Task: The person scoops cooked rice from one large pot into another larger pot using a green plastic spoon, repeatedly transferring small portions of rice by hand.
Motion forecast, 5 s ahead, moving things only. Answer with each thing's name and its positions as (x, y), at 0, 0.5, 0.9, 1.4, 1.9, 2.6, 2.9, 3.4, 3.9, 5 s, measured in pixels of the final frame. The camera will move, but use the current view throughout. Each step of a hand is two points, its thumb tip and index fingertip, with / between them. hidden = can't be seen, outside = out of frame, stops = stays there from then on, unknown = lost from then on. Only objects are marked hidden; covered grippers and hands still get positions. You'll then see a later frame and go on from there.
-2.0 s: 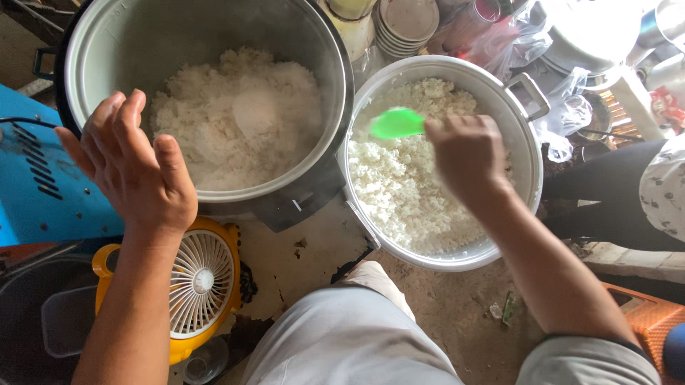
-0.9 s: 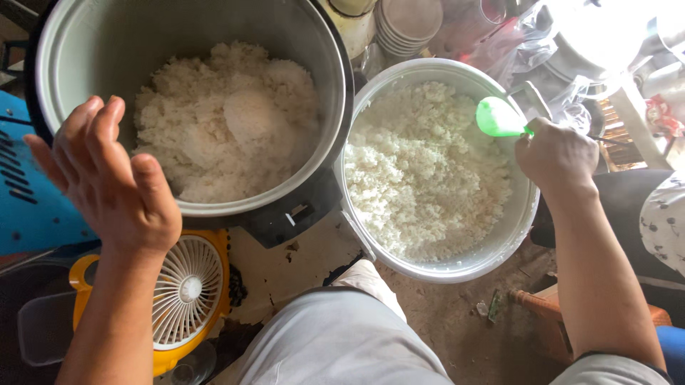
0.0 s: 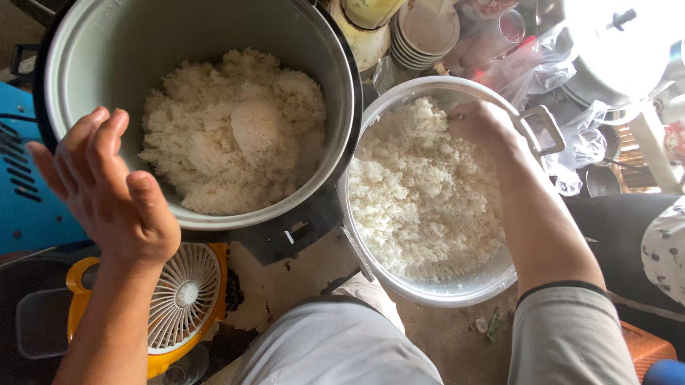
green plastic rice spoon: (462, 131) (448, 141) (464, 146) (489, 116) (291, 62) (261, 143) (272, 98) (261, 183) (510, 158) (474, 197)
left hand: (140, 172)/(125, 125) (130, 173)/(119, 123) (124, 175)/(116, 118) (129, 177)/(115, 117) (132, 171)/(107, 113) (133, 171)/(107, 114) (138, 169)/(110, 114) (132, 176)/(113, 116) (139, 170)/(125, 117) (141, 163)/(128, 121)
right hand: (454, 129)/(450, 115) (464, 152)/(462, 148) (489, 164)/(484, 158) (526, 133)/(517, 125) (342, 86)/(338, 74) (307, 139)/(296, 125) (308, 96)/(303, 87) (298, 166)/(302, 167) (545, 175)/(546, 168) (484, 207)/(484, 202)

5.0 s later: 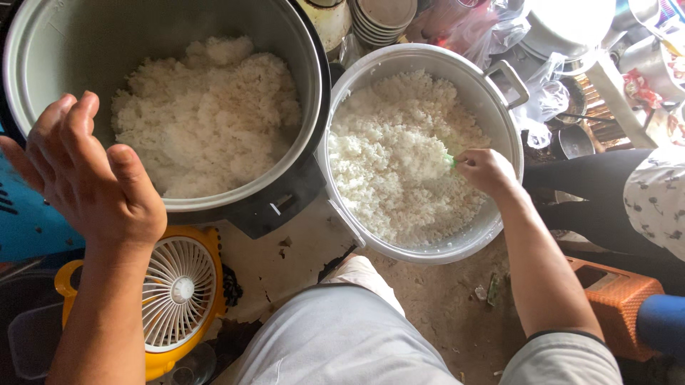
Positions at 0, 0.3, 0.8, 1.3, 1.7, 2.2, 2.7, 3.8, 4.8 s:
green plastic rice spoon: (447, 160) (449, 170) (435, 153) (438, 99) (297, 67) (255, 56) (182, 168) (460, 118) (429, 134)
left hand: (115, 153)/(96, 116) (111, 153)/(90, 116) (109, 158)/(89, 113) (102, 158)/(78, 107) (99, 159)/(70, 107) (97, 155)/(71, 104) (102, 153)/(71, 109) (114, 161)/(91, 120) (106, 158)/(85, 115)
right hand: (458, 168)/(457, 164) (460, 175)/(458, 169) (453, 162)/(448, 158) (468, 115)/(460, 109) (334, 80)/(321, 63) (310, 72)/(295, 50) (214, 146)/(212, 147) (480, 121)/(478, 113) (455, 138)/(452, 134)

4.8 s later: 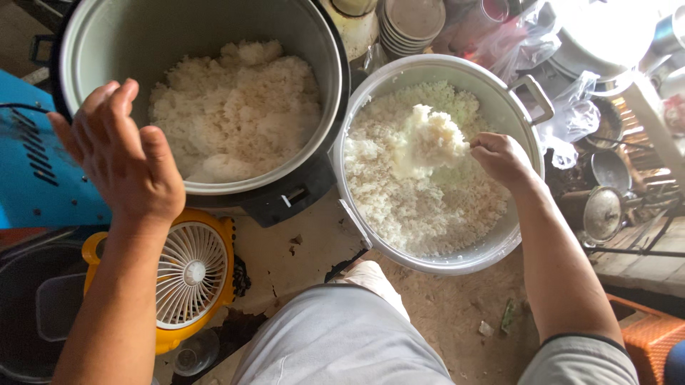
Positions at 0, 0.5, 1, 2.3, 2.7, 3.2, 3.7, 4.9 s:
green plastic rice spoon: (449, 145) (466, 125) outside (420, 166) (419, 172) (442, 165) (450, 92) (433, 127)
left hand: (147, 131)/(133, 92) (139, 137)/(124, 89) (144, 124)/(120, 82) (152, 137)/(139, 95) (147, 137)/(134, 96) (144, 137)/(132, 94) (139, 137)/(124, 93) (148, 132)/(136, 88)
right hand: (475, 151)/(473, 147) (498, 137)/(491, 130) (364, 16)/outside (432, 171)/(432, 168) (431, 182)/(425, 180) (459, 173)/(454, 170) (474, 100)/(468, 91) (456, 133)/(453, 127)

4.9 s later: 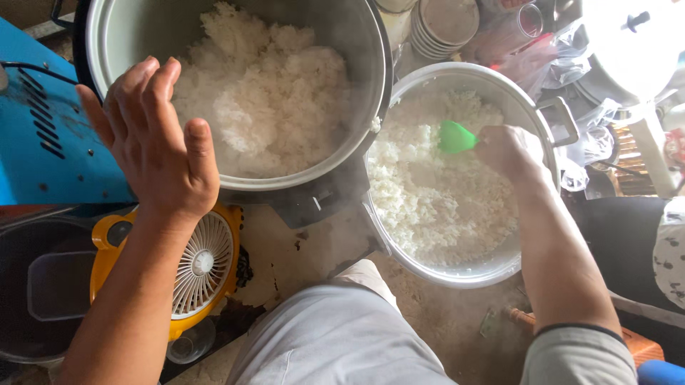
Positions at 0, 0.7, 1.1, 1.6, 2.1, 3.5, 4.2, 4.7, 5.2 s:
green plastic rice spoon: (460, 138) (423, 155) (461, 149) (469, 69) (402, 29) (484, 190) (469, 192) (442, 206) (414, 193)
left hand: (190, 125)/(176, 71) (191, 125)/(176, 73) (190, 125)/(175, 73) (192, 124)/(168, 69) (314, 131)/(306, 85) (380, 112)/(381, 105) (463, 112)/(454, 108) (318, 111)/(304, 92) (230, 126)/(206, 84)
right hand: (484, 148)/(481, 140) (441, 160)/(435, 151) (481, 156)/(477, 150) (505, 75)/(488, 62) (442, 87)/(438, 44) (503, 222)/(503, 204) (492, 217)/(490, 206) (466, 221)/(461, 229) (424, 203)/(420, 204)

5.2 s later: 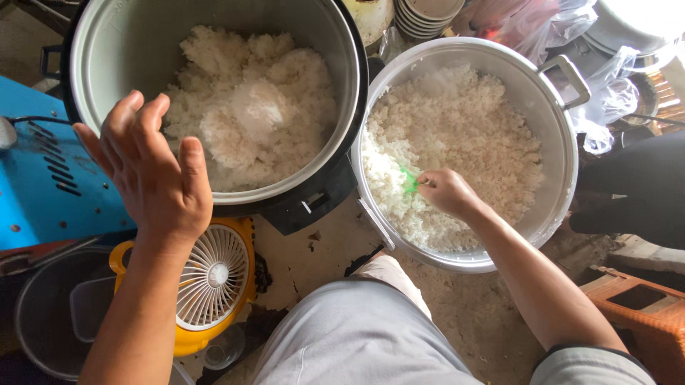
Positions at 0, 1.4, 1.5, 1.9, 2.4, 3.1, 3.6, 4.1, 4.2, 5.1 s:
green plastic rice spoon: (409, 180) (460, 114) (401, 92) (261, 47) (223, 99) (219, 31) (247, 123) (294, 81) (352, 77) (423, 208)
left hand: (187, 143)/(166, 108) (169, 149)/(146, 106) (171, 148)/(146, 103) (168, 141)/(145, 100) (175, 139)/(147, 100) (173, 139)/(151, 101) (168, 137)/(150, 100) (168, 142)/(150, 101) (168, 143)/(150, 102) (170, 154)/(155, 111)
right hand: (420, 189)/(417, 190) (490, 115)/(485, 116) (431, 107)/(427, 88) (306, 73)/(295, 44) (268, 102)/(266, 97) (262, 49)/(259, 41) (292, 114)/(279, 112) (354, 100)/(336, 72) (403, 97)/(389, 68) (443, 215)/(439, 216)

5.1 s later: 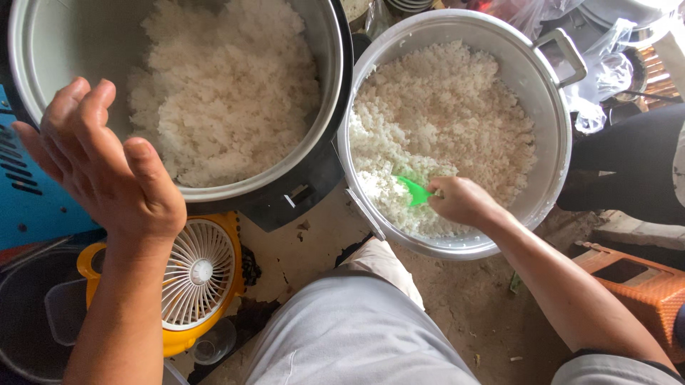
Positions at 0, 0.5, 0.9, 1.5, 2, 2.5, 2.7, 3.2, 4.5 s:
green plastic rice spoon: (415, 192) (400, 183) (407, 167) (443, 80) outside (479, 179) (455, 205) (428, 212) (452, 99)
left hand: (133, 147)/(111, 97) (131, 148)/(110, 98) (123, 144)/(99, 91) (122, 147)/(94, 91) (110, 147)/(78, 91) (118, 160)/(95, 98) (127, 154)/(100, 98) (126, 155)/(101, 100) (117, 147)/(90, 95)
right hand: (436, 200)/(432, 200) (407, 194)/(401, 193) (422, 178)/(421, 180) (474, 96)/(464, 92) (281, 39)/outside (508, 182)/(502, 173) (485, 205)/(485, 203) (443, 220)/(437, 216) (477, 119)/(468, 117)

